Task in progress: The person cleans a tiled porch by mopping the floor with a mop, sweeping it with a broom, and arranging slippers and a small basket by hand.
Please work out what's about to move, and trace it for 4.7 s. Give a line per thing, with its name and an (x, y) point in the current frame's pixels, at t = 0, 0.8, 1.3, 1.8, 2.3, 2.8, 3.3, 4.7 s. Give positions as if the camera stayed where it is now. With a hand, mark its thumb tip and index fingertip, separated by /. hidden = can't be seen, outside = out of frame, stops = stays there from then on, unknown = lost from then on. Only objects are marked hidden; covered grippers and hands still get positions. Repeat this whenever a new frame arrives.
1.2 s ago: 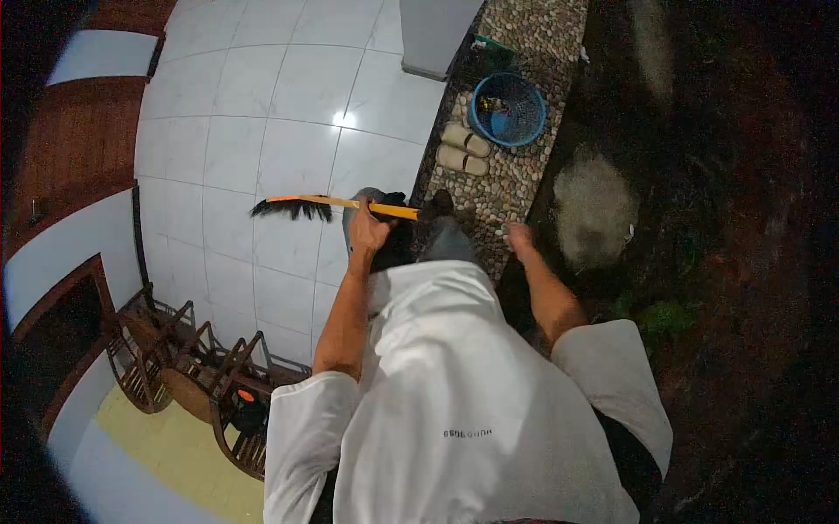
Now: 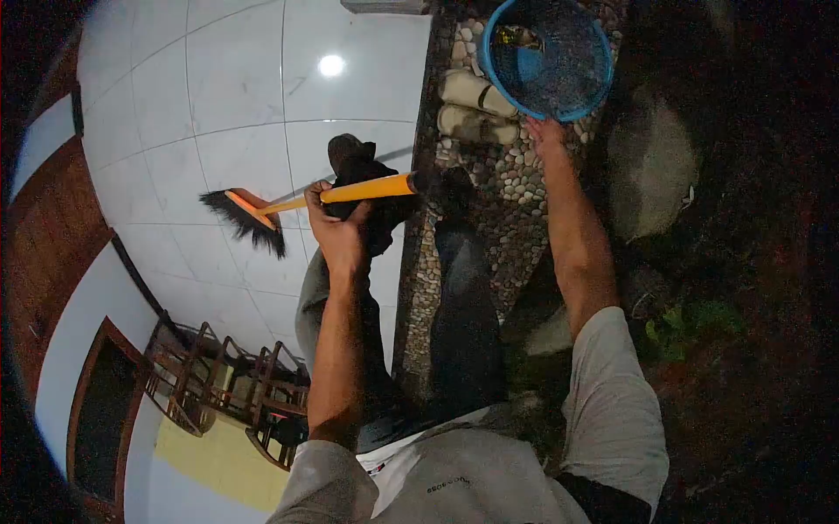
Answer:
broom with orange handle and black bristles: (299, 203) (287, 217) (255, 191) (268, 168) (283, 170) (243, 212) (273, 208) (356, 161)
black cloth: (367, 203) (361, 216) (327, 209) (257, 218) (267, 220) (311, 208) (337, 207) (415, 172)
blue plastic basket: (547, 59) (579, 166) stops
pair of beige slippers: (478, 109) (478, 109) (478, 109) (474, 106) (471, 106) (464, 126) (466, 130) (489, 153)
left hand: (372, 202)/(338, 190) (347, 209)/(313, 199) (303, 215)/(279, 199) (243, 236)/(243, 227) (261, 237)/(240, 226) (272, 217)/(286, 198) (305, 210)/(313, 198) (388, 165)/(364, 149)
right hand: (549, 115)/(543, 116) (557, 200)/(551, 191) (516, 203)/(514, 198) (474, 111)/(484, 106) (471, 111)/(476, 107) (462, 139)/(466, 137) (467, 137)/(463, 138) (566, 220)/(554, 200)

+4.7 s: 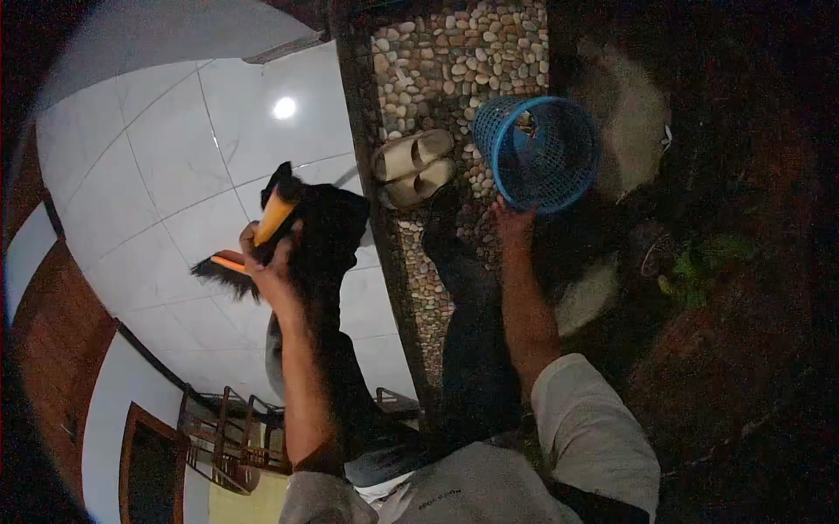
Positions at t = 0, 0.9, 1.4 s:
blue plastic basket: (536, 152) (551, 80) (524, 56)
left hand: (290, 233)/(265, 223) (303, 227)/(270, 220) (311, 221)/(283, 216)
right hand: (536, 206)/(518, 189) (539, 124)/(528, 120) (536, 119)/(530, 120)

